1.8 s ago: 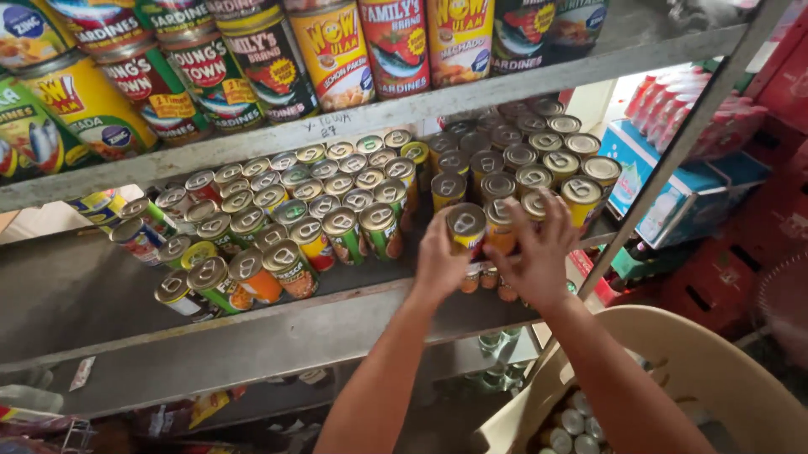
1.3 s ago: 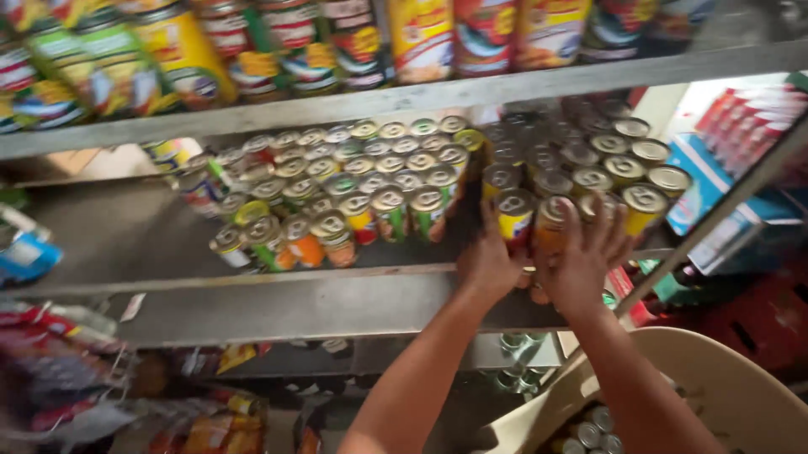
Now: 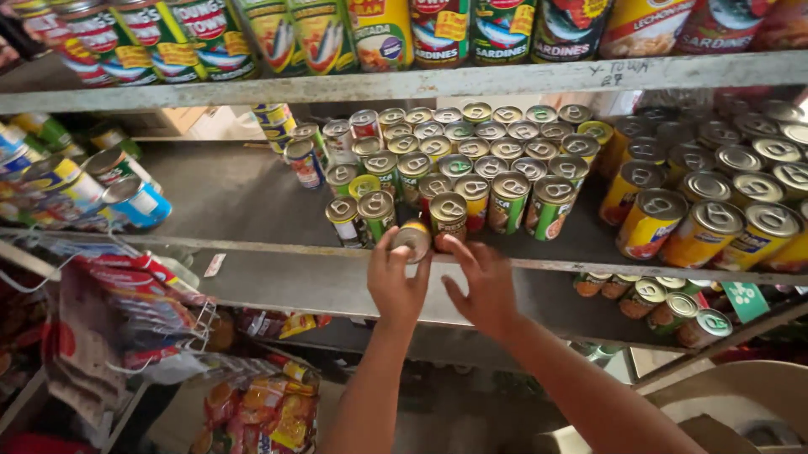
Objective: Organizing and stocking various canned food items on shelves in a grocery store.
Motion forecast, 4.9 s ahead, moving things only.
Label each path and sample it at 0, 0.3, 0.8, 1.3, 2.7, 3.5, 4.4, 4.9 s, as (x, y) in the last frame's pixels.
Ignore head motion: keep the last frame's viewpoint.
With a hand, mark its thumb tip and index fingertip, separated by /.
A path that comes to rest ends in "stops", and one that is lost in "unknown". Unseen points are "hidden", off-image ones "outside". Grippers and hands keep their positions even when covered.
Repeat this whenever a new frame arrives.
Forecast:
orange can: (412, 241) (446, 267) (463, 252) (450, 254) (497, 267) (419, 225) (419, 210) (419, 210)
green Fresca can: (377, 217) (377, 217) (372, 224) (359, 207) (349, 192) stops
black, white and yellow can: (346, 222) (346, 222) (334, 222) (324, 209) (326, 195) stops
green Fresca can: (448, 219) (448, 219) (448, 219) (448, 219) (377, 220) stops
green Fresca can: (508, 203) (508, 203) (508, 203) (508, 203) (508, 203) (508, 203) (496, 187) (486, 197)
green Fresca can: (549, 208) (549, 208) (549, 208) (549, 208) (549, 208) (549, 208) (529, 217) (510, 220)
green Fresca can: (567, 177) (567, 177) (567, 177) (567, 177) (567, 177) (567, 177) (567, 177) (575, 192)
left hand: (429, 253)/(410, 251) (457, 280)/(422, 260) (388, 238)/(346, 208) (369, 227)/(333, 187) (397, 234)/(364, 213) (428, 243)/(404, 202) (551, 225)/(548, 192) (541, 224)/(536, 195)
right hand: (446, 280)/(450, 237) (441, 300)/(456, 242) (446, 273)/(470, 231) (435, 276)/(463, 234) (472, 290)/(497, 248) (498, 253)/(523, 204) (529, 230)/(564, 185) (562, 224)/(599, 188)

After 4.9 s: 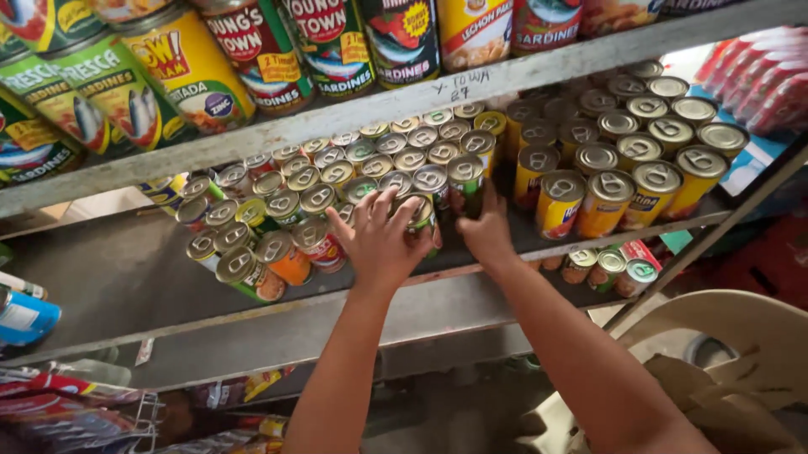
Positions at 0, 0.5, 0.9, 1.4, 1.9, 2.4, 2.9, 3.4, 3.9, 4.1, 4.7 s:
green Fresca can: (391, 206) (378, 207) (370, 216) (360, 226) stops
green Fresca can: (418, 223) (405, 222) (393, 232) (397, 234) (387, 245) (405, 235) stops
green Fresca can: (466, 184) (449, 200) (426, 216) stops
dark Young's Town sardines can: hidden hidden hidden hidden (468, 198) (469, 223) (509, 212) outside outside outside hidden
left hand: (430, 229)/(415, 203) (422, 230)/(403, 206) (414, 240)/(392, 216) (418, 253)/(406, 218) (419, 251)/(386, 228) (449, 282)/(413, 231) (499, 263)/(494, 217) outside outside outside (454, 212)/(451, 193)
right hand: (461, 218)/(485, 175) (442, 230)/(452, 190) (426, 240)/(435, 203) (449, 206)/(430, 180) (463, 211)/(480, 202) (463, 238)/(478, 225) (499, 237)/(532, 200) outside outside outside (520, 221)/(525, 173)

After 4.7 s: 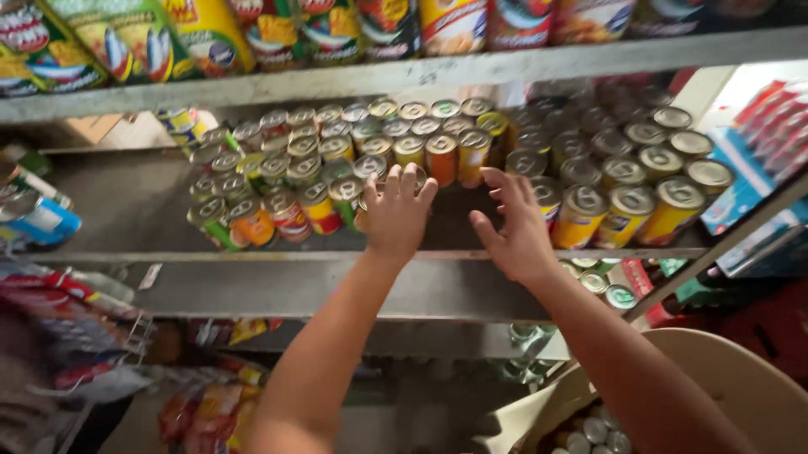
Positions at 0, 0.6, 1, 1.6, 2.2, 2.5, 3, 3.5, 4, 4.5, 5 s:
green Fresca can: (410, 195) (410, 195) (410, 195) (410, 195) (410, 195) (406, 197) (398, 202) (418, 178) stops
red Family's sardines can: hidden hidden hidden (363, 149) (360, 130) (403, 201) (430, 230) (417, 223) (419, 217) (415, 221) hidden
green Young's Town sardines can: hidden hidden hidden hidden hidden hidden hidden (374, 176) (378, 171) (363, 172) (442, 257)
left hand: (427, 197)/(427, 180) (400, 220)/(407, 196) (375, 151)/(375, 147) (395, 147)/(367, 134) (386, 137)/(354, 117) (412, 184)/(383, 164) (394, 193)/(388, 183) (366, 198)/(359, 189) (388, 187)/(361, 158) (339, 160)/(323, 135) (462, 260)/(447, 161)
right hand: (479, 214)/(490, 171) (419, 242)/(411, 205) (418, 223)/(413, 185) (411, 231)/(409, 192) (396, 231)/(416, 189) (410, 233)/(438, 180) (415, 258)/(416, 227) (402, 250)/(407, 212) (402, 239)/(421, 206) (395, 241)/(427, 197) (453, 300)/(497, 217)

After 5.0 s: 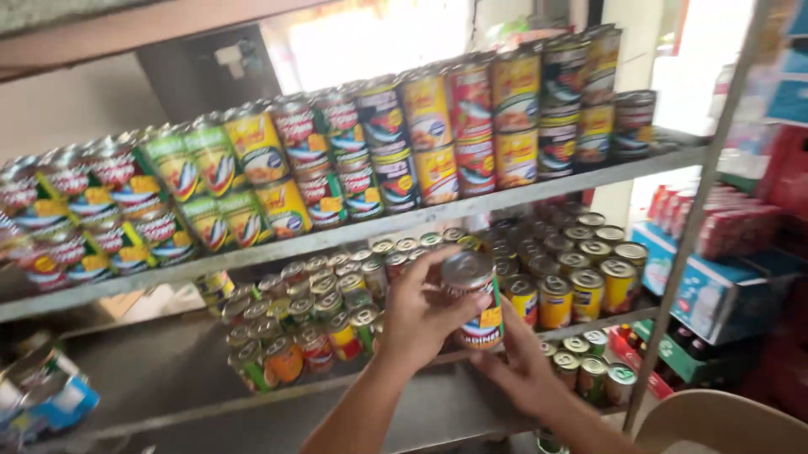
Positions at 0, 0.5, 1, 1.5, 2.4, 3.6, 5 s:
green Fresca can: (394, 329) (394, 329) (394, 329) (394, 329) (394, 329) (398, 319) (411, 303)
red Family's sardines can: hidden hidden hidden (468, 299) (468, 299) (414, 309) (437, 300)
green Young's Town sardines can: (473, 299) (721, 66) (662, 38) (654, 38) (662, 31) hidden hidden
left hand: (485, 301)/(460, 248) (662, 158)/(626, 106) (689, 153)/(660, 121) (686, 153)/(645, 135) (668, 162)/(655, 156) (386, 351)/(384, 346) (390, 295)/(374, 281)
right hand: (481, 351)/(495, 286) (679, 120)/(711, 70) (650, 69)/(685, 18) (634, 85)/(661, 38) (672, 78)/(705, 38) (393, 335)/(405, 306) (396, 329)/(394, 306)

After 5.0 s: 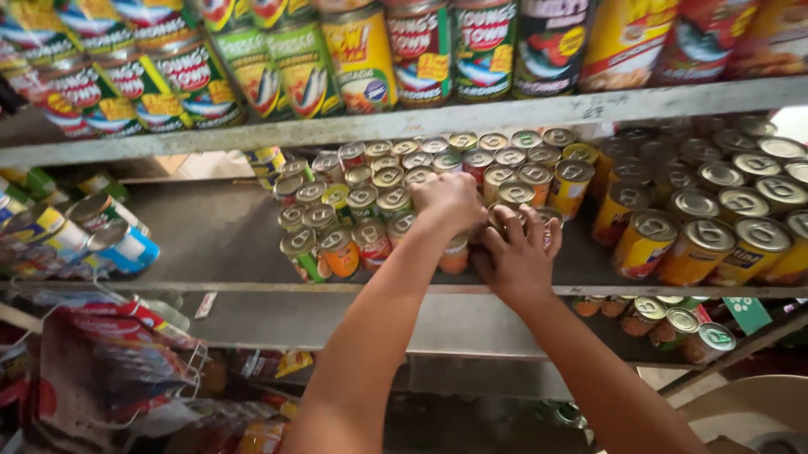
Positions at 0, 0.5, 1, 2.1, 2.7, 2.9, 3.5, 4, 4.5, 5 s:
green Fresca can: (502, 227) hidden hidden (518, 250) stops
white can with green lid: hidden (492, 221) (508, 201) (556, 276) (569, 330) (582, 322) (644, 294) (702, 271) outside outside
white can with green lid: hidden hidden hidden (503, 298) (529, 306) (534, 303) (582, 341) (658, 338) outside outside
left hand: (482, 215)/(461, 192) (495, 211)/(491, 184) (451, 173)/(450, 168) (500, 287)/(495, 273) (530, 303)/(513, 281) (564, 329)/(515, 265) (609, 365)/(573, 297) (692, 342)/(665, 270) outside outside
right hand: (480, 257)/(485, 229) (477, 240)/(497, 204) (491, 216)/(506, 197) (537, 289)/(556, 261) (576, 320)/(545, 303) (588, 312)/(560, 297) (627, 310)/(644, 264) (675, 329)/(708, 265) outside outside

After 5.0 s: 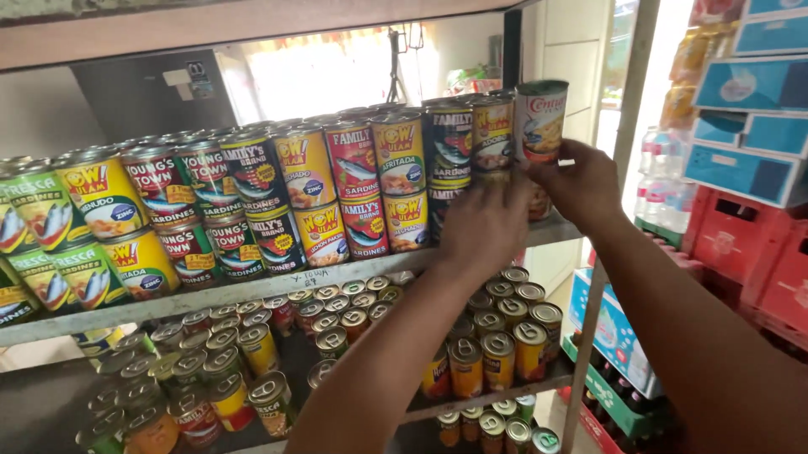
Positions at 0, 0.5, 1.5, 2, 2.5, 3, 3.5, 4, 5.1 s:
green Fresca can: (274, 404) (274, 404) (274, 404) (274, 404) (274, 404) (256, 406) (269, 422) (270, 426) (367, 376)
green Fresca can: (327, 396) (327, 396) (327, 396) (327, 396) (327, 396) (303, 407) (315, 416) (316, 419) (412, 371)
red Family's sardines can: (355, 380) (355, 380) (355, 380) (355, 380) (355, 380) (355, 380) (313, 382) (288, 392) (288, 392)
left hand: (519, 210)/(520, 174) (512, 221)/(507, 222) (234, 436)/(217, 418) outside/(208, 445) (192, 427)/(190, 410) (285, 429)/(250, 394) (285, 442)/(248, 408) (282, 443)/(239, 399) (341, 397)/(335, 362)
right hand: (532, 170)/(544, 150) (539, 175)/(574, 141) (288, 434)/(286, 405) outside/(247, 433) (304, 436)/(323, 400) (339, 411)/(354, 378) (312, 408)/(310, 392) (303, 407)/(302, 381) (376, 418)/(370, 385)

